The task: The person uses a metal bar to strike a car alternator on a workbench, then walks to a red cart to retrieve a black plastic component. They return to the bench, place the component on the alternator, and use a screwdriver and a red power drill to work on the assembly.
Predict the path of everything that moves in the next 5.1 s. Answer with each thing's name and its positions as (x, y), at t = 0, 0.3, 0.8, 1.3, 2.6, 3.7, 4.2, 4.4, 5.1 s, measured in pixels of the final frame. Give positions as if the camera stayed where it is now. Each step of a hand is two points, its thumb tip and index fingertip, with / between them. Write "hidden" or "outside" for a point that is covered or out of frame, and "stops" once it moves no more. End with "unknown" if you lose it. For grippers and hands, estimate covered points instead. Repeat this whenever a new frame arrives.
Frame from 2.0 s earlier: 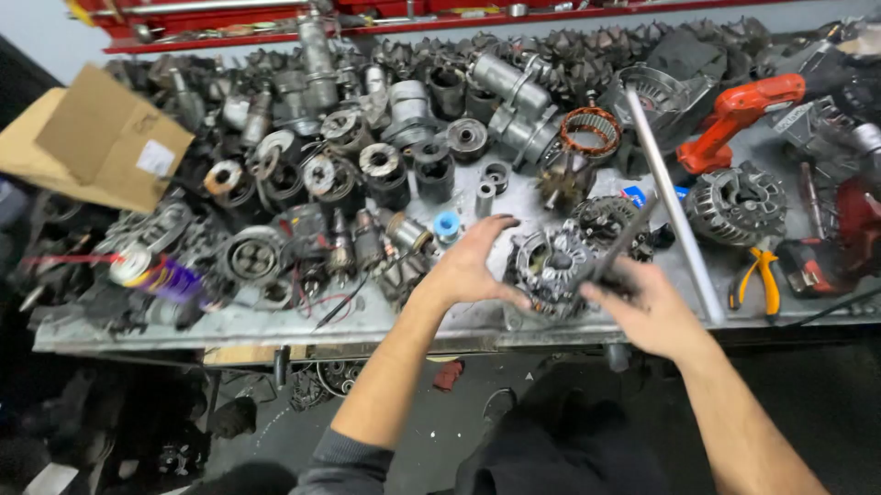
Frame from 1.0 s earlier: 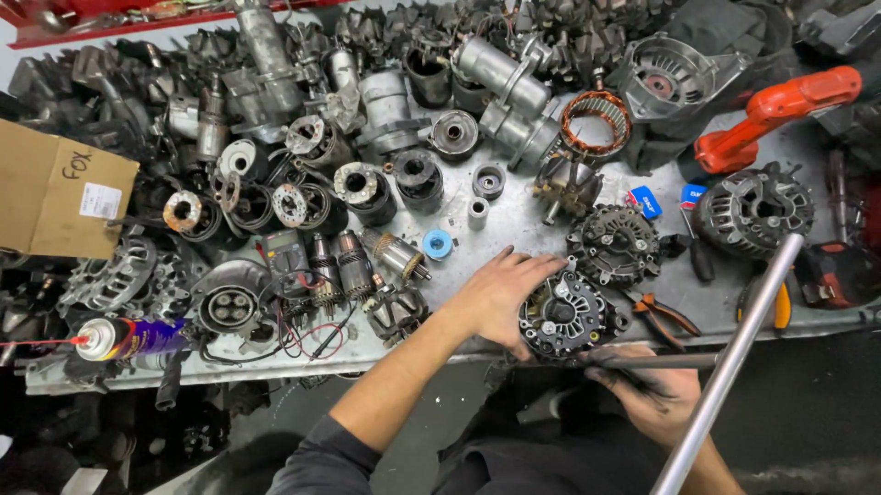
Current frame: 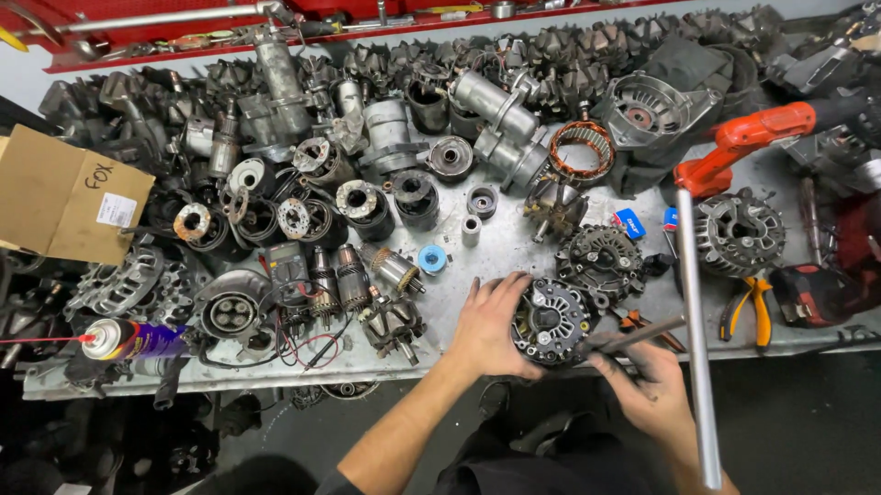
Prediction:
metal T-handle socket wrench: (663, 326) (647, 289) (676, 271) (711, 273) (729, 301) (726, 264) (732, 311) (724, 292) (717, 302)
left hand: (534, 378)/(528, 279) (565, 372)/(505, 285) (545, 385)/(548, 288) (559, 385)/(543, 276) (553, 388)/(541, 289) (562, 390)/(544, 288) (555, 387)/(540, 287) stops
right hand: (594, 360)/(592, 340) (625, 325)/(611, 290) (740, 309)/(666, 298) (696, 242)/(714, 218) (754, 271)/(779, 209) (733, 238)/(730, 216) (745, 284)/(743, 262) (833, 273)/(759, 295) (765, 274)/(740, 229)

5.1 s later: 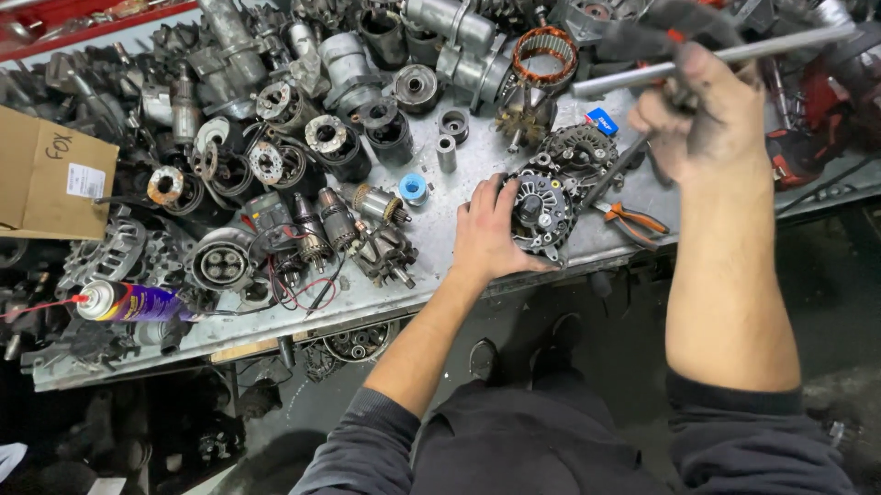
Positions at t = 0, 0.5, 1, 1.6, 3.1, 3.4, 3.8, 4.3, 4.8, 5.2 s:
metal T-handle socket wrench: (663, 113) (645, 112) (654, 110) (714, 153) (674, 143) (665, 144) (659, 138) (661, 170) (630, 134) (673, 184)
left hand: (547, 274)/(512, 181) (549, 271)/(509, 182) (547, 270)/(503, 182) (528, 276)/(506, 203) (599, 229)/(610, 200) (619, 234)/(605, 186) (617, 237)/(592, 199) (590, 243)/(601, 215) (603, 229)/(580, 203) (593, 251)/(591, 217)
right hand: (698, 61)/(674, 34) (682, 88)/(660, 23) (640, 55)/(653, 66) (768, 70)/(738, 61) (627, 179)/(630, 150) (614, 182)/(640, 157) (606, 181)/(635, 166) (613, 198)/(651, 187) (610, 187)/(652, 183) (782, 139)/(679, 188)

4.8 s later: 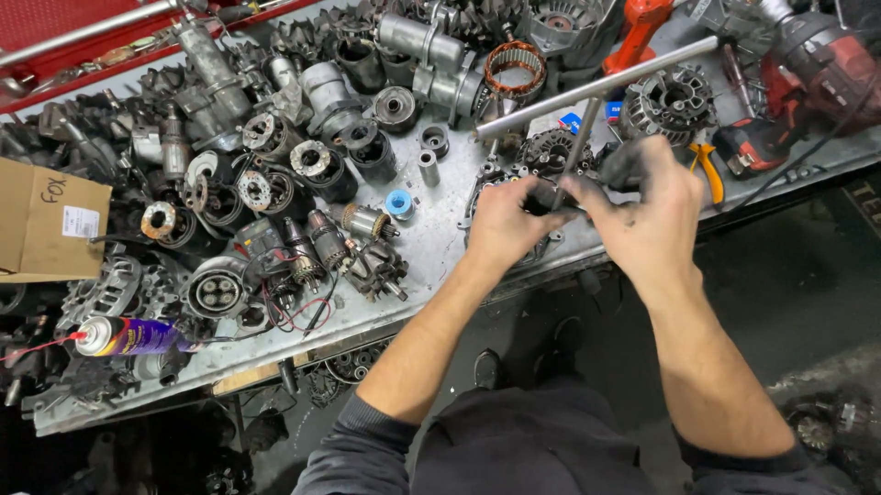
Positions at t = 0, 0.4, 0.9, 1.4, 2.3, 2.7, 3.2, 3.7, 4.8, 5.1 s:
metal T-handle socket wrench: (585, 127) (631, 170) (577, 154) (570, 130) (587, 185) (576, 152) (572, 159) (545, 162) (545, 167) (569, 154)
car alternator: (509, 213) (509, 213) (522, 212) (514, 205) (512, 216) (512, 214) (525, 213) (515, 217) (490, 219) (494, 211)
left hand: (575, 220)/(552, 197) (568, 241)/(564, 210) (507, 272)/(523, 177) (513, 265)/(508, 160) (499, 267)/(517, 152) (500, 266)/(516, 155) (506, 264)/(522, 154) (461, 242)/(493, 161) (552, 253)/(547, 207) (549, 240)/(553, 221)
right hand: (573, 178)/(611, 171) (724, 119)/(636, 173) (553, 118)/(568, 107) (614, 107)/(584, 81) (616, 186)/(597, 148) (566, 142)/(584, 142) (547, 128)/(592, 94) (623, 92)/(562, 159) (559, 145)/(511, 102) (581, 117)/(548, 62)

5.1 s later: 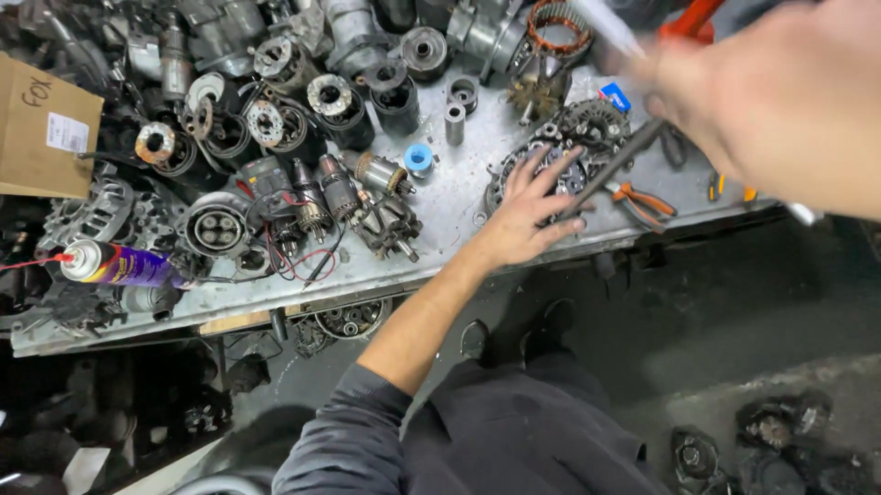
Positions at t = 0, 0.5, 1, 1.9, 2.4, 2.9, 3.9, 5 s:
metal T-handle socket wrench: (644, 135) (635, 132) (665, 114) (648, 146) (653, 162) (639, 159) (637, 142) (647, 142)
car alternator: (537, 186) (531, 183) (534, 183) (522, 185) (519, 182) (522, 182) (528, 187) (532, 186)
left hand: (580, 226)/(586, 206) (579, 225)/(586, 201) (584, 223)/(584, 204) (583, 223)/(582, 206) (580, 226)/(585, 205) (564, 236)/(577, 210) (535, 244)/(578, 219) (540, 240)/(577, 220)
right hand: (672, 94)/(646, 22) (661, 135)/(624, 76) (667, 65)/(708, 43) (788, 108)/(671, 119) (790, 89)/(713, 146) (735, 74)/(684, 151) (643, 121)/(634, 122) (738, 152)/(649, 107)

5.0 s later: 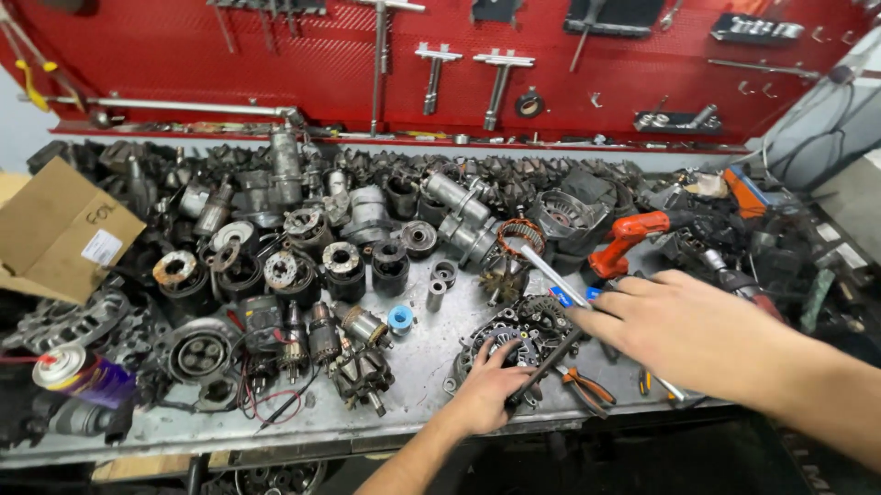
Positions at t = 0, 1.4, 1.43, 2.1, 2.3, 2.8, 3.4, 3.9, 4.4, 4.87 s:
metal T-handle socket wrench: (578, 330) (575, 344) (576, 342) (600, 337) (605, 338) (610, 311) (636, 317) (618, 296) (631, 284) (595, 328)
car alternator: (498, 357) (522, 366) (523, 365) (514, 368) (508, 376) (512, 363) (506, 381) (515, 374) stops
left hand: (504, 406)/(534, 391) (513, 401)/(525, 333) (504, 404)/(524, 331) (513, 414)/(490, 329) (469, 400)/(540, 337) (489, 401)/(502, 333) (459, 408)/(524, 334) (517, 427)/(495, 325) (519, 425)/(498, 325) (499, 423)/(507, 331)
right hand: (631, 343)/(578, 309) (581, 333)/(575, 310) (580, 332)/(571, 309) (593, 317)/(609, 301) (599, 329)/(618, 307) (598, 305)/(619, 282) (622, 291)/(650, 292) (598, 297)/(624, 277) (602, 266)/(653, 262) (573, 323)/(622, 299)

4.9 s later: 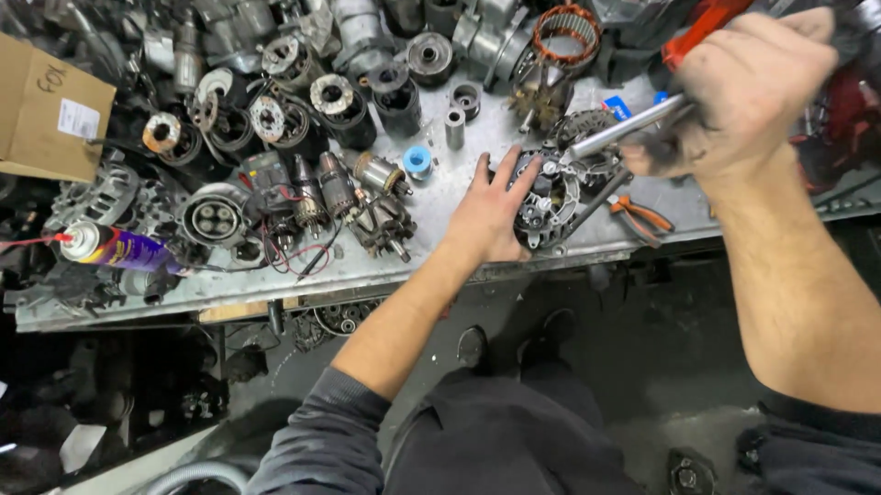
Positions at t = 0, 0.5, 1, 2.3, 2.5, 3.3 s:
metal T-handle socket wrench: (654, 144) (645, 158) (685, 148) (654, 150) (654, 157) (734, 157)
left hand: (526, 262)/(536, 157) (530, 263)/(539, 162) (539, 252)/(531, 155) (520, 257)/(558, 151) (525, 259)/(556, 151) (525, 271)/(522, 156)
right hand: (618, 142)/(710, 90) (604, 165)/(681, 108) (666, 77)/(703, 92) (709, 164)/(669, 163) (674, 206)/(661, 158) (831, 101)/(821, 141)

